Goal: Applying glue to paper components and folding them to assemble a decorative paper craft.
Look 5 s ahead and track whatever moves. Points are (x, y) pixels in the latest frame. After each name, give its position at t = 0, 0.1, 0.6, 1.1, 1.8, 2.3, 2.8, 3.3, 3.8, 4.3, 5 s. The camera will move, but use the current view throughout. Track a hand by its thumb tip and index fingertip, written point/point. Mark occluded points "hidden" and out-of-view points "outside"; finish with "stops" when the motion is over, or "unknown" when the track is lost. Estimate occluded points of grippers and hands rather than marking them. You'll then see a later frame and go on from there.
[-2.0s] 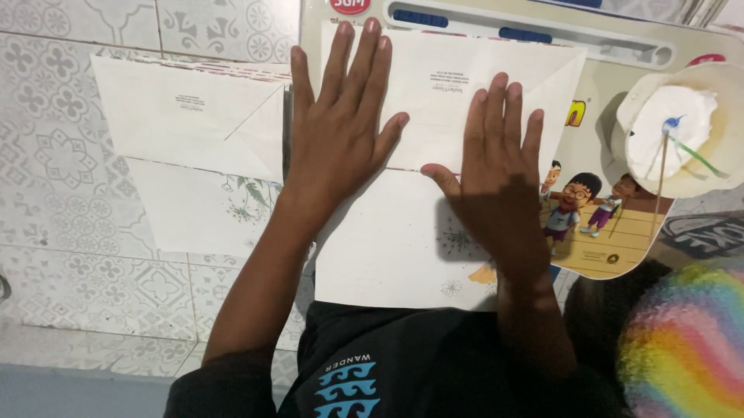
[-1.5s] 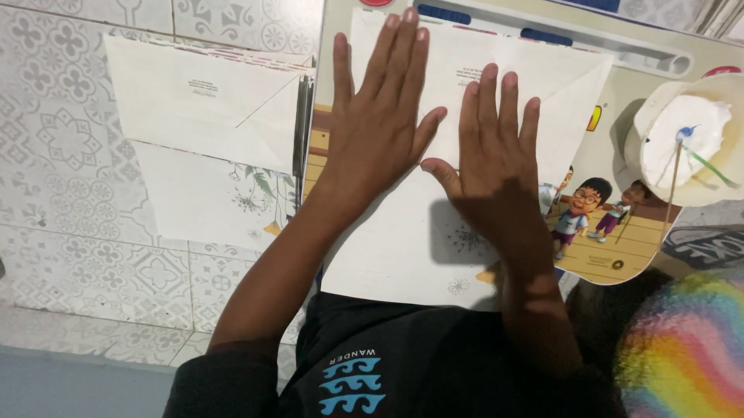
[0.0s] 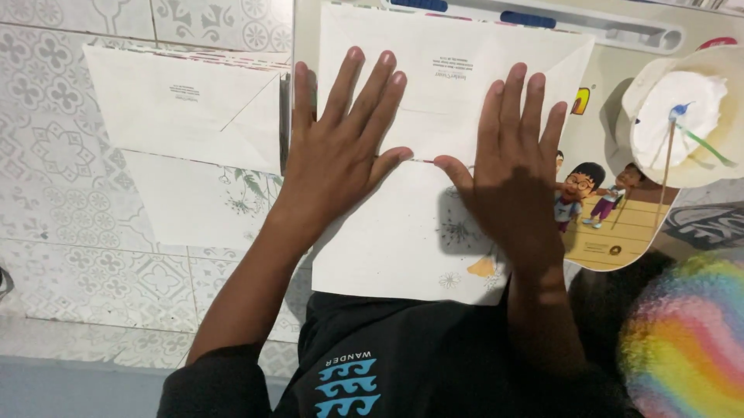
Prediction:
left hand: (416, 153)/(399, 75) (424, 138)/(406, 72) (431, 80)/(423, 9) (406, 90)/(364, 26) (418, 168)/(397, 104) (414, 164)/(375, 94) (415, 163)/(372, 101) (417, 161)/(374, 101) (415, 163)/(381, 97) (419, 163)/(379, 89) (440, 154)/(435, 79)
right hand: (435, 152)/(494, 89) (433, 153)/(495, 89) (465, 96)/(540, 26) (457, 127)/(549, 68) (457, 195)/(517, 131) (482, 193)/(528, 146) (471, 184)/(510, 122) (492, 179)/(531, 139) (470, 168)/(503, 118) (457, 169)/(502, 111) (488, 162)/(510, 131)

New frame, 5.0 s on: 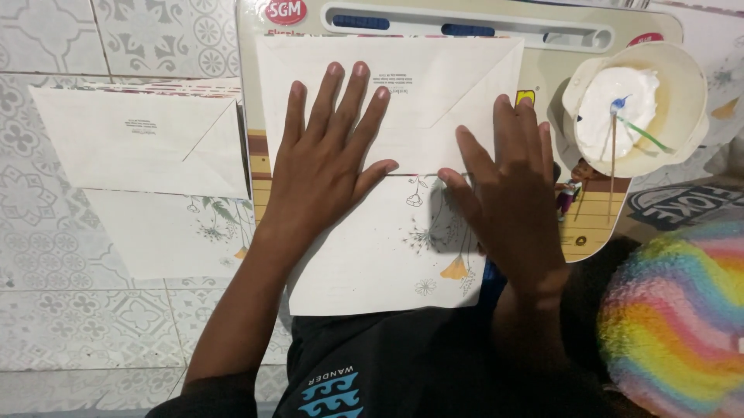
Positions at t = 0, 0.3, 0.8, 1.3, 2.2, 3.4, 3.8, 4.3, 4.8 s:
left hand: (399, 161)/(385, 91) (395, 159)/(393, 99) (400, 162)/(394, 96) (402, 161)/(390, 91) (403, 154)/(394, 84) (373, 159)/(343, 104) (361, 161)/(323, 117) (320, 192)/(291, 162) (319, 158)/(304, 159)
right hand: (444, 165)/(463, 134) (385, 166)/(447, 91) (404, 127)/(495, 59) (389, 181)/(454, 117) (398, 118)/(476, 41) (406, 174)/(461, 110) (433, 179)/(467, 122) (456, 199)/(492, 146) (477, 198)/(503, 173)

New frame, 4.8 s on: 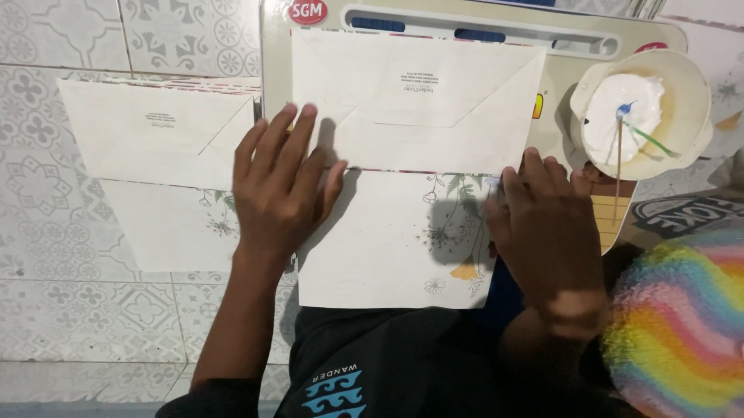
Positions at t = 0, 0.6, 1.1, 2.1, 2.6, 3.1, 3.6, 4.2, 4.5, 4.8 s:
left hand: (338, 154)/(324, 154) (414, 145)/(396, 70) (411, 152)/(387, 56) (404, 100)/(400, 37) (424, 102)/(408, 29) (381, 86)/(364, 24) (397, 119)/(405, 65) (418, 171)/(419, 105) (395, 167)/(391, 107) (385, 160)/(342, 87)
right hand: (488, 198)/(513, 175) (397, 158)/(437, 88) (435, 98)/(515, 38) (436, 84)/(496, 26) (427, 109)/(477, 48) (413, 127)/(462, 64) (405, 165)/(460, 104) (415, 174)/(461, 113) (429, 178)/(492, 122) (444, 197)/(514, 146)

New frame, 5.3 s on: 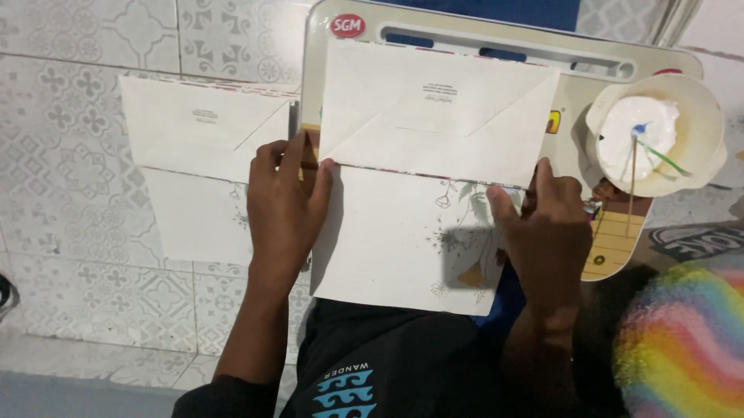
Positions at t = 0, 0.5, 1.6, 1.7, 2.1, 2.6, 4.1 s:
white floral paper bag: (424, 175) (413, 179) (236, 185) (204, 190) (194, 194) (205, 184) (331, 86)
left hand: (328, 165)/(301, 136) (316, 170)/(298, 133) (106, 190)/(41, 146) (78, 201)/(31, 158) (98, 198)/(77, 167) (125, 179)/(101, 159) outside
right hand: (498, 189)/(546, 161) (509, 185)/(526, 163) (338, 178)/(353, 131) (300, 184)/(311, 121) (250, 232)/(241, 174) (256, 231)/(259, 182) unknown

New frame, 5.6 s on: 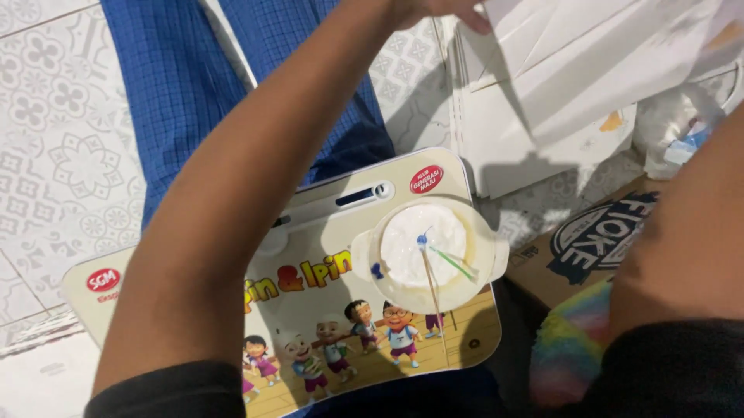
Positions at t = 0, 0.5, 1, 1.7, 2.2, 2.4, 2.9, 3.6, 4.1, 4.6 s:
white floral paper bag with loose flaps: hidden hidden outside (238, 280) (215, 306) (232, 291) (223, 300) (221, 308) (229, 301) (235, 294)

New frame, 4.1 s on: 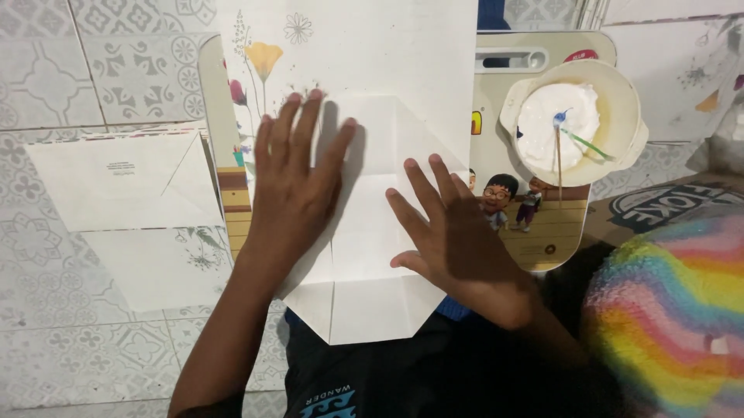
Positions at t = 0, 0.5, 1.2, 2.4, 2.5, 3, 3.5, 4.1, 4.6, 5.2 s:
wooden glue brush with blue tip: (559, 165) (559, 165) (596, 146) (643, 135) (640, 133) (639, 145) (458, 151) (439, 145) (437, 148) (443, 146)
left hand: (336, 159)/(347, 121) (402, 201)/(410, 148) (400, 198)/(408, 147) (397, 208)/(393, 144) (396, 209)/(399, 148) stops
right hand: (390, 263)/(393, 194) (555, 196)/(599, 164) (606, 167)/(613, 151) (694, 166)/(671, 165) (689, 162)/(664, 161) (612, 233)/(674, 187) (506, 169)/(496, 164) (461, 149)/(468, 147) (455, 152)/(460, 148) (463, 152)/(472, 150)

